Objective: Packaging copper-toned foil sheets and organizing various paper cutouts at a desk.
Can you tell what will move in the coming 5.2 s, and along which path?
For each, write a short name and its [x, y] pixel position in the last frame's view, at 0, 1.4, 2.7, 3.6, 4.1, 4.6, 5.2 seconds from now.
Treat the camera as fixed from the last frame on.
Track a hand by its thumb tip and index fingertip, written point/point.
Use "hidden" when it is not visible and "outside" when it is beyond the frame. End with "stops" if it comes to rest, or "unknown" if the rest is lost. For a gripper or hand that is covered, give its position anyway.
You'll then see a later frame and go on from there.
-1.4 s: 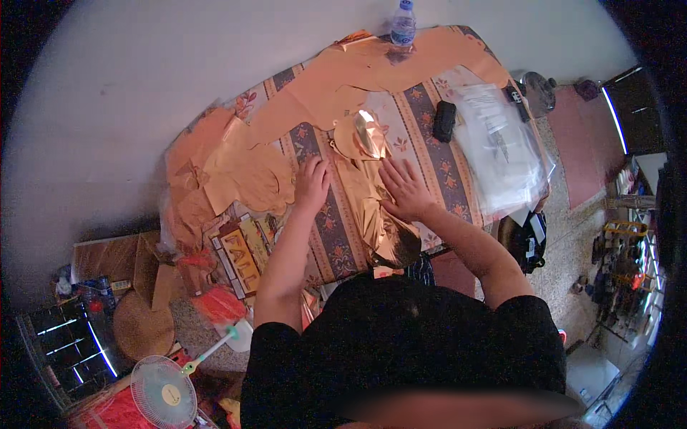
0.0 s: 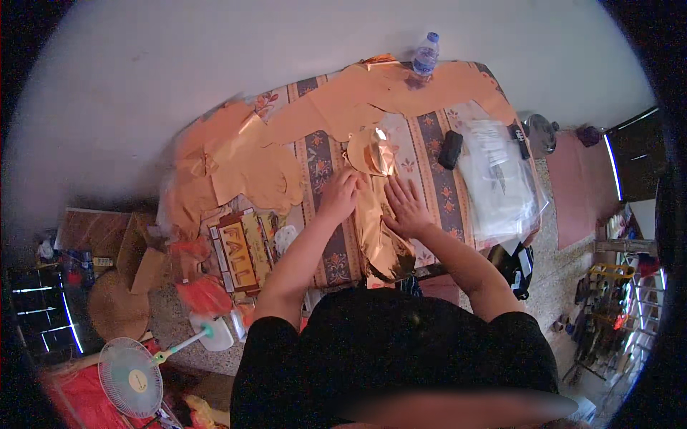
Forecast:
shiny copper foil sheet: [374, 199] [376, 203] [374, 206] [375, 204] [376, 206] [378, 217] [380, 217]
left hand: [358, 188]/[357, 174] [370, 179]/[375, 163] [356, 202]/[357, 184] [366, 237]/[368, 215] [360, 264]/[365, 244] [359, 282]/[373, 259] [367, 259]/[379, 249]
right hand: [384, 215]/[389, 183] [382, 218]/[387, 186] [383, 217]/[389, 185] [383, 217]/[388, 185] [384, 219]/[389, 187] [387, 237]/[393, 203] [387, 236]/[392, 202]

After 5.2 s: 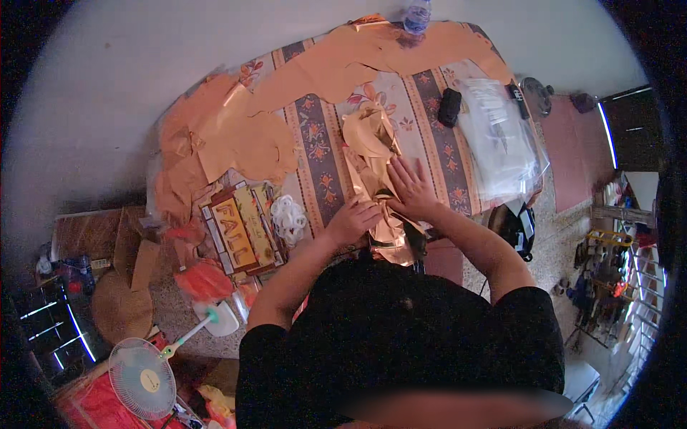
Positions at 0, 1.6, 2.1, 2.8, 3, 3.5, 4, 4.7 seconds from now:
shiny copper foil sheet: [379, 180] [364, 150] [367, 152] [364, 150] [359, 139] [360, 128] stops
left hand: [370, 225]/[381, 214] [352, 183]/[343, 171] [359, 214]/[366, 186] [358, 210]/[364, 181] [354, 197]/[360, 169] [361, 179]/[365, 154] stops
right hand: [388, 201]/[392, 165] [394, 177]/[398, 181] [395, 175]/[399, 181] [394, 172]/[396, 174] [387, 159]/[390, 158] [387, 149]/[388, 148] [402, 145]/[403, 140] [398, 153]/[395, 129]

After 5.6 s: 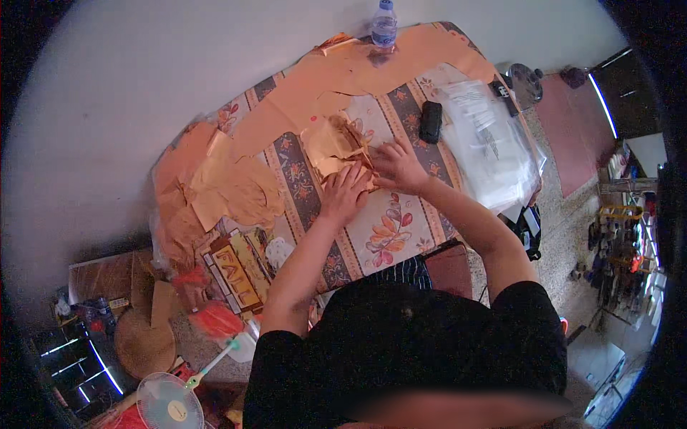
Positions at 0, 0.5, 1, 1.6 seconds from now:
left hand: [364, 193]/[368, 170] [364, 194]/[368, 171] [364, 193]/[368, 170] [356, 191]/[349, 166]
right hand: [378, 183]/[373, 164] [361, 155]/[368, 149] [370, 145]/[374, 143] [369, 166]/[375, 161]

